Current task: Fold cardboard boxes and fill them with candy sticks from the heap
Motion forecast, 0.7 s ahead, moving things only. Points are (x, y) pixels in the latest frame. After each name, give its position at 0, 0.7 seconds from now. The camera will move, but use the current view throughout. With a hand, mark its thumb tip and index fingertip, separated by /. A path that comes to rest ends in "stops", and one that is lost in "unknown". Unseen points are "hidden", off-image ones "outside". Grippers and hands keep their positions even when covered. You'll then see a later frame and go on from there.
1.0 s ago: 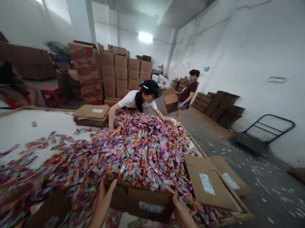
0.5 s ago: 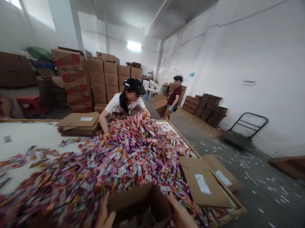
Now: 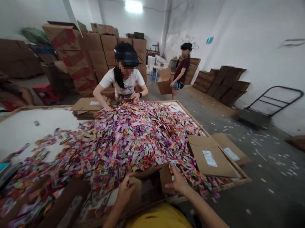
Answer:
left hand: (136, 182)/(137, 175) (145, 193)/(141, 178)
right hand: (164, 183)/(166, 164) (157, 180)/(159, 175)

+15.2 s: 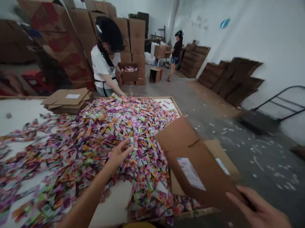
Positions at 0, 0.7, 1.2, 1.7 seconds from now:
brown cardboard box with white label: (198, 168) (107, 203) (107, 186) (96, 212)
left hand: (133, 149)/(130, 141) (73, 191)/(71, 178) (89, 198)/(92, 184) (76, 213)/(90, 202)
right hand: (224, 197)/(226, 190) (137, 180)/(141, 174) unknown

